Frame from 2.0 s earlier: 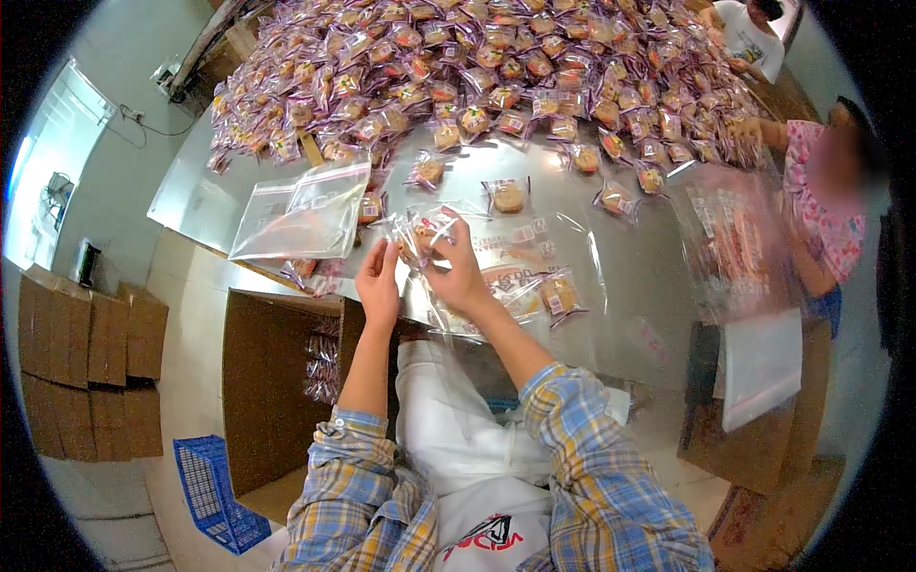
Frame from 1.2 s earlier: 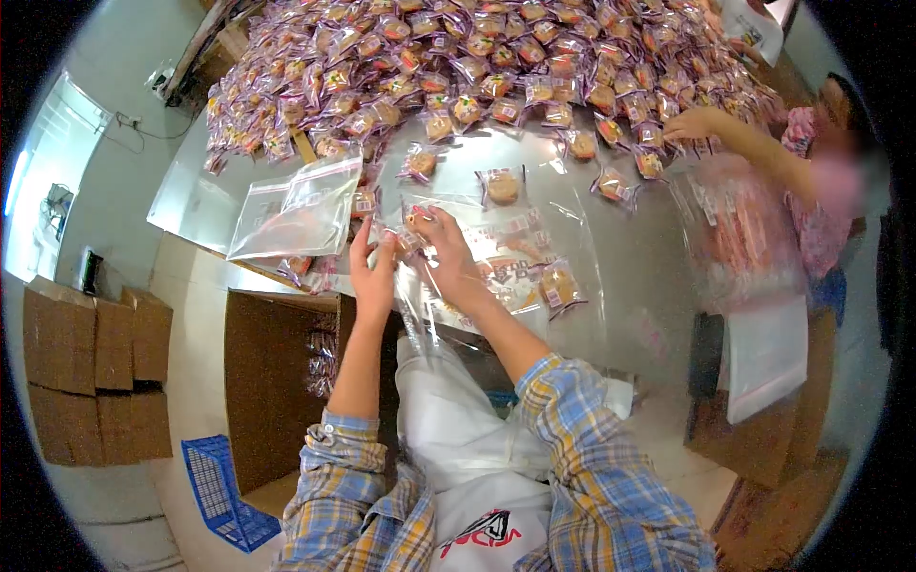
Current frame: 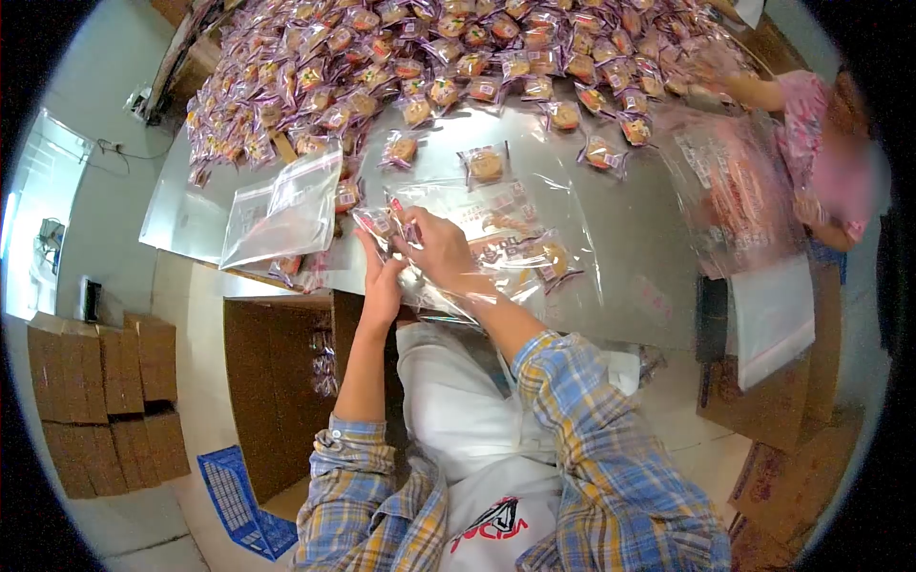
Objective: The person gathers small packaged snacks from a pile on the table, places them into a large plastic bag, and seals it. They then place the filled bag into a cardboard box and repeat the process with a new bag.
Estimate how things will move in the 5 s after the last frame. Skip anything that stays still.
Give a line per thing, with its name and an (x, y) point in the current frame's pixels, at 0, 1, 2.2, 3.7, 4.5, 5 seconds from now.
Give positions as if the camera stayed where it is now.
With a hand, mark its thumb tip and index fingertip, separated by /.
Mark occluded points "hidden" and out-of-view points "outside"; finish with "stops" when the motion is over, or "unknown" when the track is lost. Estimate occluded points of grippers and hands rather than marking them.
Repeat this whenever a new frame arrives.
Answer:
large clear printed plastic bag: (484, 250) (476, 253) (481, 254) (514, 264) (510, 257) (506, 257)
pair of purple-wrapped cakes: (386, 226) (381, 233) (387, 219) (425, 227) (422, 227) (414, 225)
purple-wrapped cake: (552, 262) (552, 262) (433, 206) (464, 209) (458, 209) (450, 203)
left hand: (400, 259)/(364, 222) (351, 233)/(354, 227) (359, 237)/(357, 227) (393, 236)/(400, 252) (400, 251)/(400, 273) (398, 254)/(398, 272)
right hand: (399, 240)/(406, 216) (413, 242)/(408, 213) (436, 209)/(440, 190) (465, 247)/(469, 206) (419, 252)/(422, 226) (431, 249)/(426, 213)

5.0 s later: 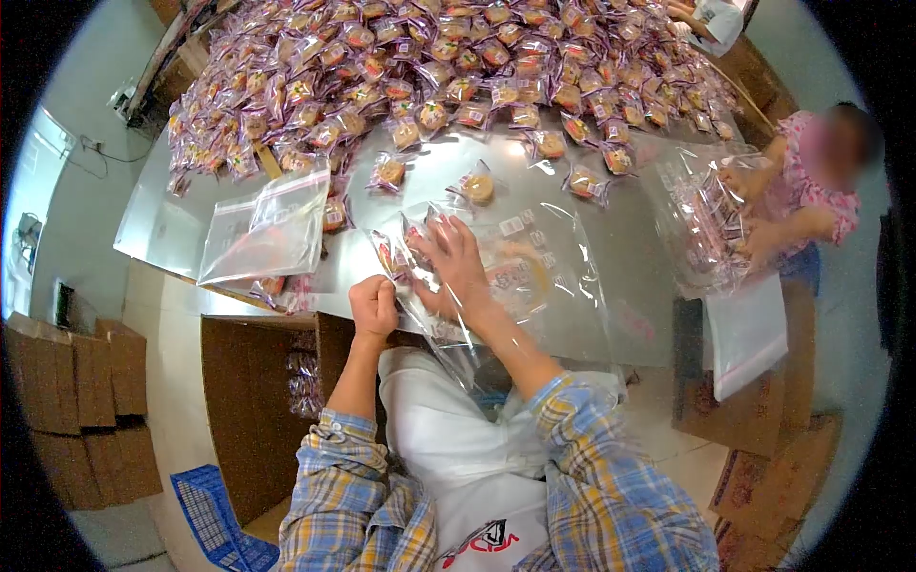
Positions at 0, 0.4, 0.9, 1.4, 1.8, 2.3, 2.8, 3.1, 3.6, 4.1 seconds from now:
large clear printed plastic bag: (494, 283) (494, 282) (494, 282) (483, 284) (478, 288) (461, 272) (451, 265) (453, 260) (452, 263) (468, 260)
purple-wrapped cake: (388, 173) (388, 173) (388, 173) (388, 173) (388, 173) (380, 172) (382, 128) hidden hidden hidden
left hand: (387, 279)/(385, 297) (384, 279)/(383, 289) (370, 271)/(374, 291) (360, 262)/(364, 274) (349, 253)/(356, 264) (353, 250)/(361, 261) (357, 253)/(366, 261) (360, 252)/(367, 263) stops
right hand: (421, 275)/(418, 239) (436, 268)/(429, 231) (440, 271)/(454, 233) (587, 358)/(577, 359) (461, 178)/(474, 154) (373, 197)/(385, 130) (379, 149)/(385, 117) (409, 116)/(414, 81) (420, 142)/(407, 93) (453, 112)/(450, 60)

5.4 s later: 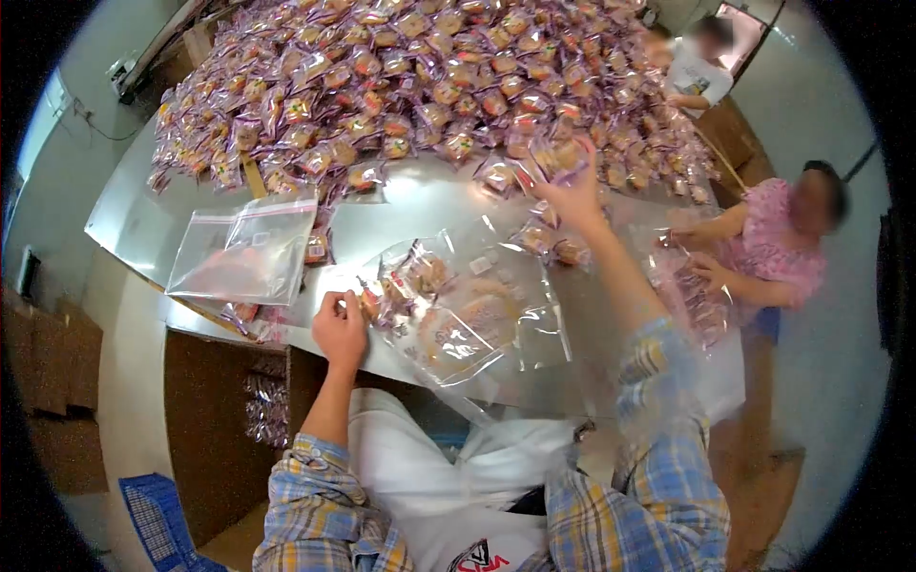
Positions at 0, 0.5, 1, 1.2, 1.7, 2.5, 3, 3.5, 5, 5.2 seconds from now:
large clear printed plastic bag: (461, 317) (480, 339) (489, 324) (484, 328) (486, 349) (484, 357) (474, 349) (466, 350) (474, 347) (476, 346)
handful of purple-wrapped cakes: (555, 160) (563, 255) (578, 226) (583, 227) (630, 376) (493, 458) (496, 435) (476, 413) (469, 381) (479, 353)
left hand: (350, 291)/(348, 302) (550, 461)/(538, 442) (453, 460)/(463, 452) (428, 479)/(442, 463) (471, 456)/(477, 444) (415, 408)/(447, 351) (406, 409)/(448, 353) (400, 421)/(445, 367) (425, 436)/(451, 377) (421, 442)/(451, 384)
right hand: (534, 181)/(571, 136) (528, 249)/(532, 236) (558, 216)/(557, 215) (563, 207)/(563, 209) (623, 368)/(619, 310) (482, 439)/(476, 383) (493, 412)/(480, 360) (477, 402)/(483, 332) (464, 353)/(457, 315) (484, 316)/(496, 277)

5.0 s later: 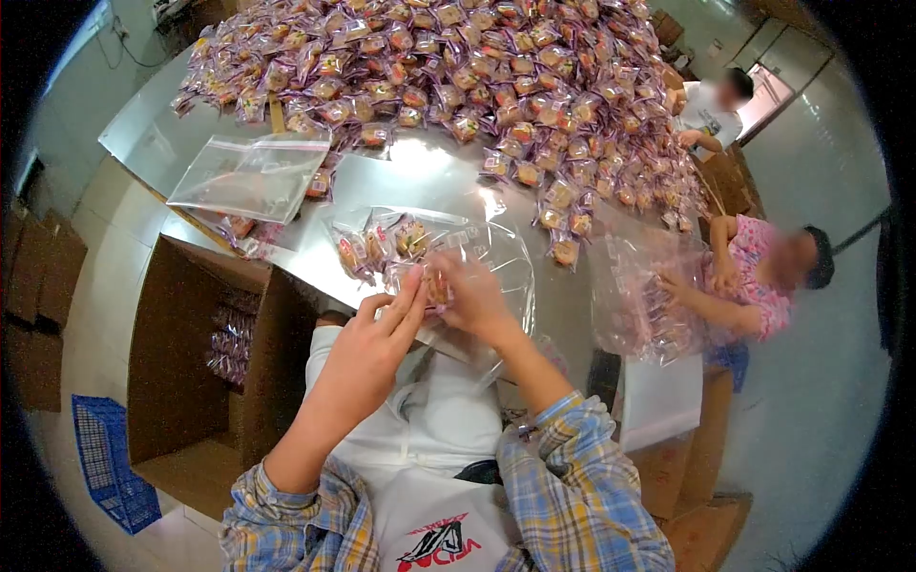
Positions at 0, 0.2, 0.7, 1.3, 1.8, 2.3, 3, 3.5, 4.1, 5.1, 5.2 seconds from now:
large clear printed plastic bag: (444, 283) (446, 286) (447, 282) (433, 278) (419, 259) (414, 259) (410, 260) (410, 261) (412, 259) (445, 271) (445, 271)
pair of purple-wrapped cakes: (361, 250) (361, 250) (361, 250) (361, 250) (344, 218) (339, 213) (334, 211) (331, 212) (342, 213) (386, 215) (385, 215)
purple-wrapped cake: (411, 237) (411, 237) (411, 237) (403, 231) (388, 222) (380, 213) (377, 215) (369, 212) (382, 210) (416, 220) (418, 219)
handful of purple-wrapped cakes: (434, 283) (447, 270) (437, 265) (438, 231) stops
left hand: (382, 349)/(419, 290) (378, 356)/(417, 295) (369, 359)/(414, 310) (336, 272)/(310, 253) (337, 241)/(325, 228) (343, 258)/(330, 234) (325, 235)/(316, 216) (323, 241)/(314, 218) (347, 245)/(326, 215) (372, 256)/(355, 215) (372, 257)/(353, 216)
right hand: (433, 297)/(433, 257) (457, 269)/(475, 236) (446, 247)/(468, 206) (396, 241)/(427, 217) (373, 258)/(371, 215) (347, 248)/(362, 214) (365, 241)/(372, 211) (347, 248)/(344, 209) (347, 241)/(355, 212) (374, 241)/(378, 220) (373, 242)/(377, 219)

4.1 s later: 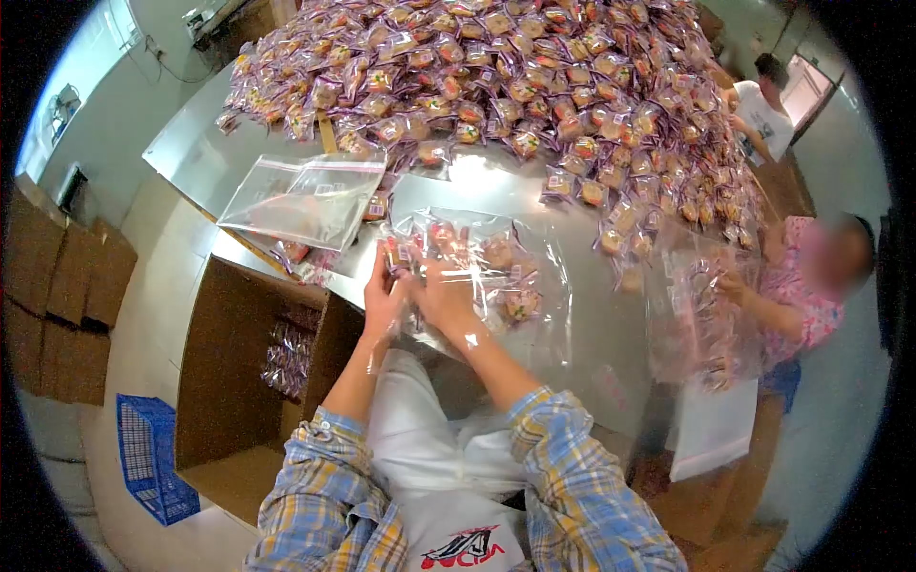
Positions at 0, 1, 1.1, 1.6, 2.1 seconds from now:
large clear printed plastic bag: (475, 289) (509, 302) stops
pair of purple-wrapped cakes: (402, 252) (441, 252) stops
purple-wrapped cake: (444, 239) (486, 250) stops
left hand: (407, 272)/(384, 240) (434, 286)/(415, 242) (433, 286)/(413, 242) (432, 286)/(413, 242) (432, 293)/(405, 239)
right hand: (408, 270)/(415, 241) (435, 271)/(440, 248) (435, 271)/(438, 248) (436, 272)/(429, 245) (436, 274)/(440, 241)

